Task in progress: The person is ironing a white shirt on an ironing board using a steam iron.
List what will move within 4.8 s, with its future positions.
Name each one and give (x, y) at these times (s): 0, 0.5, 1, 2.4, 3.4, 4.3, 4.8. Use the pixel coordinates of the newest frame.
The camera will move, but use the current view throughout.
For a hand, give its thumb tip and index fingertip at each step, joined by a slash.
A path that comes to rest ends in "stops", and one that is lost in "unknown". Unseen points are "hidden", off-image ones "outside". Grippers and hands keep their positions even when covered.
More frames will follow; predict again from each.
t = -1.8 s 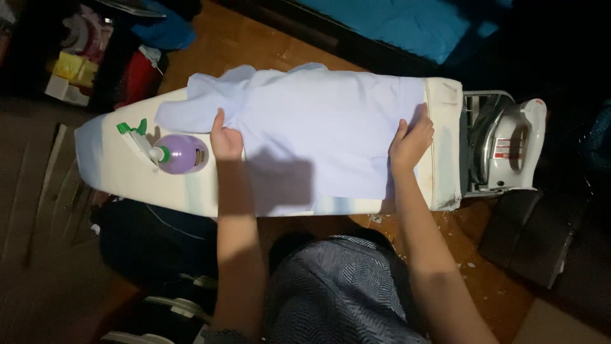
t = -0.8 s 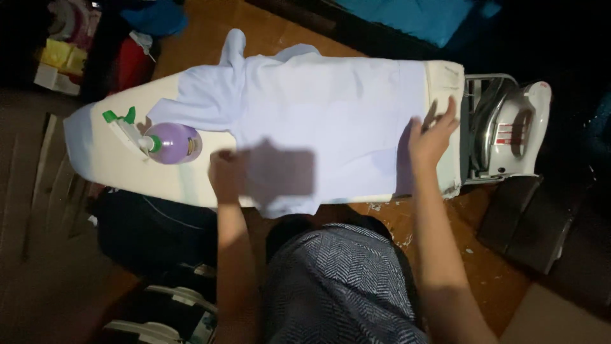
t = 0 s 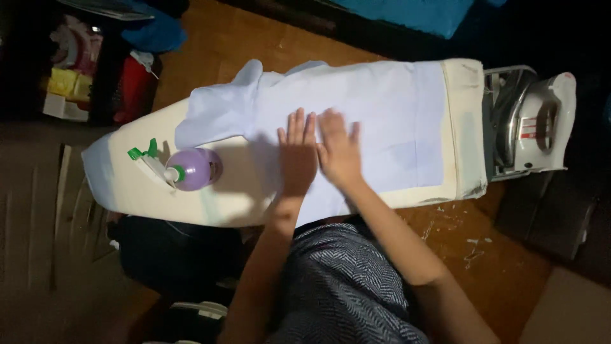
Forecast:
steam iron: (537, 124) (537, 124) (537, 124) (516, 155) (425, 115) (347, 187) (341, 196)
left hand: (304, 139)/(299, 116) (289, 144)/(269, 121) (356, 160)/(348, 132) (512, 134)/(514, 105) (348, 159)/(339, 137) (284, 187)/(282, 191) (293, 206)/(293, 210)
right hand: (329, 140)/(336, 116) (396, 135)/(417, 114) (413, 148)/(444, 122) (496, 174)/(503, 151) (430, 118)/(430, 115) (354, 199)/(350, 176) (347, 206)/(351, 182)

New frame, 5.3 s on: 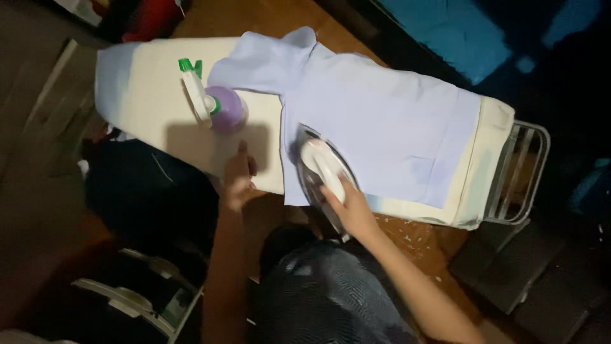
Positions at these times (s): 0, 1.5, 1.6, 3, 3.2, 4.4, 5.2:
steam iron: (325, 174) (317, 171) (312, 155) (336, 175) (330, 115) (322, 135) (387, 150)
left hand: (244, 142)/(252, 174) (276, 167)/(256, 185) (276, 167)/(255, 186) (274, 144)/(276, 165) (261, 152)/(266, 174) (262, 160)/(262, 180) (267, 159)/(264, 176)
right hand: (325, 189)/(340, 173) (314, 185)/(335, 175) (309, 167)/(330, 157) (333, 186)/(355, 157) (324, 130)/(351, 107) (321, 141)/(345, 113) (392, 151)/(423, 135)

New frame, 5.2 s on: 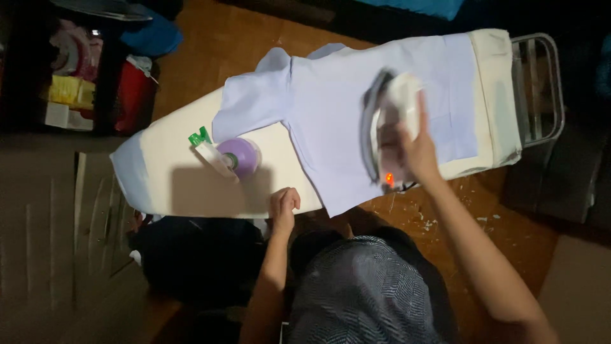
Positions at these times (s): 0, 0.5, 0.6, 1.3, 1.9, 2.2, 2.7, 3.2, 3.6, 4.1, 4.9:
steam iron: (395, 129) (332, 172) (340, 185) (375, 181) (373, 182) (336, 164) (405, 123) (323, 162) (328, 140) (420, 101) (491, 162)
left hand: (290, 190)/(294, 206) (287, 194)/(291, 206) (289, 196)/(291, 206) (307, 186)/(295, 202) (303, 184)/(295, 197) (299, 174)/(298, 193) (310, 180)/(301, 193) (283, 179)/(288, 165) (273, 129)/(269, 113) (284, 120)/(271, 98) (303, 116)/(290, 98)
right hand: (401, 128)/(423, 100) (336, 191)/(340, 153) (345, 200)/(346, 162) (376, 192)/(379, 158) (375, 195)/(377, 159) (339, 176)/(340, 135) (409, 126)/(430, 91) (327, 185)/(323, 146) (329, 154)/(332, 116) (424, 100)/(457, 77) (497, 176)/(499, 138)

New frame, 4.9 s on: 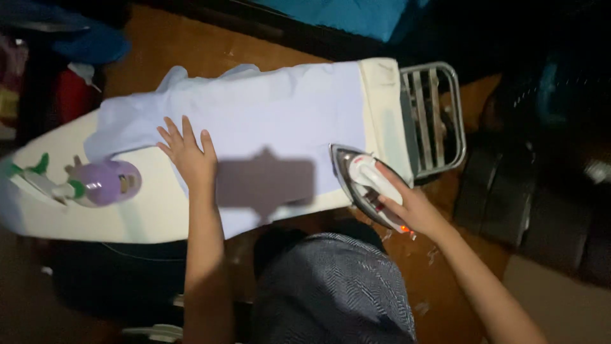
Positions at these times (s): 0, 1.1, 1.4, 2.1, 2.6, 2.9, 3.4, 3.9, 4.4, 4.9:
steam iron: (370, 184) (373, 181) (346, 167) (359, 103) (346, 141) (352, 157) (356, 165) (354, 172) (340, 146) (346, 168)
left hand: (206, 134)/(191, 116) (307, 194)/(298, 194) (306, 196)/(296, 194) (307, 195)/(295, 195) (305, 195)/(301, 188) (310, 198)/(307, 190) stops
right hand: (375, 197)/(376, 162) (377, 196)/(376, 160) (350, 185)/(352, 150) (364, 98)/(384, 65) (353, 152)/(366, 119) (357, 167)/(368, 132) (360, 174)/(374, 141) (357, 181)/(369, 148) (349, 148)/(361, 115) (357, 178)/(363, 143)

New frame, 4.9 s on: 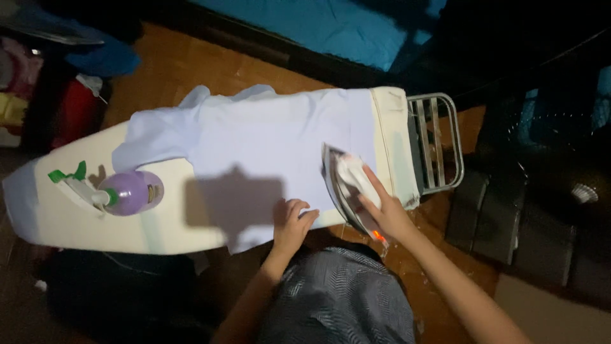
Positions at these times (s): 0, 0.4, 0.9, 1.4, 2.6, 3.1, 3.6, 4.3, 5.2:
white shirt: (267, 161) (267, 161) (267, 161) (267, 161) (267, 161) (267, 161) (267, 161) (274, 167) (284, 144)
steam iron: (353, 191) (355, 200) (356, 198) (340, 188) (370, 157) (367, 188) (360, 114) (257, 131) (285, 191)
left hand: (316, 218)/(315, 214) (316, 219)/(315, 215) (316, 220)/(315, 215) (313, 221)/(314, 215) (313, 220)/(310, 217) (312, 219)/(307, 216) (307, 212)/(300, 210) (191, 146)/(193, 162) (246, 237)/(244, 237)
right hand: (363, 201)/(369, 168) (366, 212)/(369, 179) (368, 213)/(369, 179) (350, 203)/(346, 170) (375, 153)/(395, 128) (374, 187)/(390, 158) (365, 110)/(384, 83) (251, 138)/(250, 100) (283, 208)/(263, 178)

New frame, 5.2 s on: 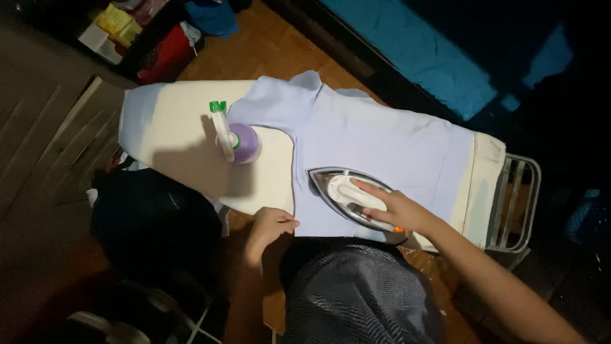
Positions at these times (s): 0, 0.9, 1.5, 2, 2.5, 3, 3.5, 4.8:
white shirt: (363, 153) (346, 168) (354, 159) (354, 159) (354, 159) (358, 167) (373, 170) (357, 166)
steam iron: (353, 196) (418, 247) (481, 267) (492, 222) (508, 217) (522, 207) stops
left hand: (297, 224)/(294, 223) (282, 226)/(268, 229) (561, 226)/(552, 245) (556, 178)/(555, 191) (410, 181)/(411, 167) (279, 112)/(276, 115) (299, 150)/(292, 136) (301, 129)/(274, 99)
right hand: (359, 209)/(350, 175) (441, 260)/(460, 233) (514, 283)/(529, 264) (532, 226)/(532, 218) (536, 227)/(556, 225) (431, 225)/(440, 220) (449, 248)/(455, 244) (450, 158)/(463, 158)

